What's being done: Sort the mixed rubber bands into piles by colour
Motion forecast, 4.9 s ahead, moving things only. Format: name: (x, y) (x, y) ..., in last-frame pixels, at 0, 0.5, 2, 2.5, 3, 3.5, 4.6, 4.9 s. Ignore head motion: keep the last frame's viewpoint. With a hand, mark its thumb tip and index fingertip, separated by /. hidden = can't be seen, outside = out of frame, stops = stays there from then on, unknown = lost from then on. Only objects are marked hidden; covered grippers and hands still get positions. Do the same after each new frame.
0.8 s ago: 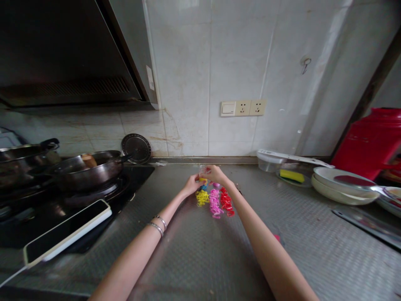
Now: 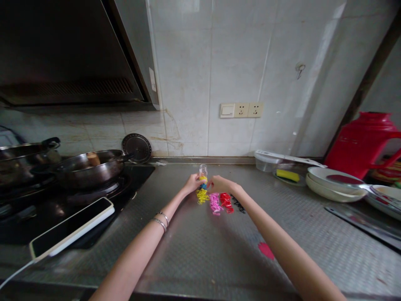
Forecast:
pinch of yellow rubber bands: hidden (203, 196) (201, 164) (202, 166) (202, 167) (203, 170) hidden hidden
right hand: (210, 192)/(209, 189) (205, 199)/(204, 197) (206, 164)/(203, 164) (204, 167)/(204, 167) (205, 167)/(202, 164) (204, 166)/(204, 164) (217, 194)/(215, 194) (217, 193)/(216, 194)

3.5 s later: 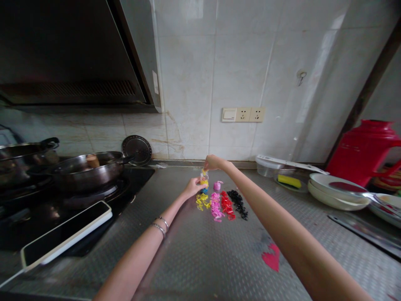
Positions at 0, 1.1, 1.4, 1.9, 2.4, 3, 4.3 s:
right hand: (205, 170)/(205, 169) (219, 200)/(216, 200) (218, 198)/(217, 199) (220, 193)/(217, 195) (207, 166)/(204, 166) (212, 199)/(209, 198) (203, 182)/(204, 177)

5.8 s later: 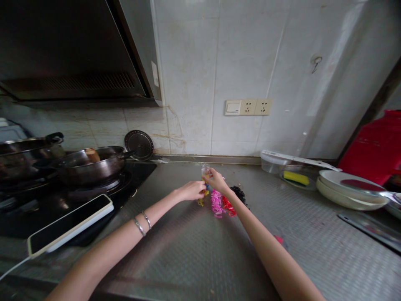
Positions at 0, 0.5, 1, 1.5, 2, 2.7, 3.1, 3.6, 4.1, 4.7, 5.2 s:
pinch of yellow rubber bands: (206, 193) (204, 160) (207, 165) hidden hidden hidden hidden hidden hidden hidden hidden
single yellow rubber band: hidden (192, 188) (192, 188) (192, 188) (191, 191) (203, 163) hidden hidden hidden hidden hidden
left hand: (205, 194)/(204, 195) (204, 162)/(204, 162) (206, 167)/(207, 167) (204, 160)/(205, 160) (192, 190)/(191, 190) (204, 164)/(203, 165) (200, 165)/(203, 161) (207, 181)/(208, 176) stops
right hand: (204, 177)/(205, 173) (204, 177)/(206, 173) (204, 177)/(206, 174) (204, 177)/(206, 174) (204, 177)/(206, 173) (204, 177)/(206, 173) (204, 177)/(205, 173) (204, 177)/(205, 175) (206, 190)/(208, 186) (201, 198)/(207, 192) (203, 196)/(206, 192)

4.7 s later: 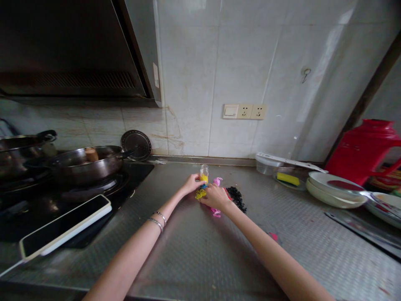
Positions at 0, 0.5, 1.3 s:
pinch of yellow rubber bands: (202, 195) (202, 194) (203, 178)
right hand: (200, 199)/(205, 193) (202, 196)/(205, 193) (204, 187)/(205, 187)

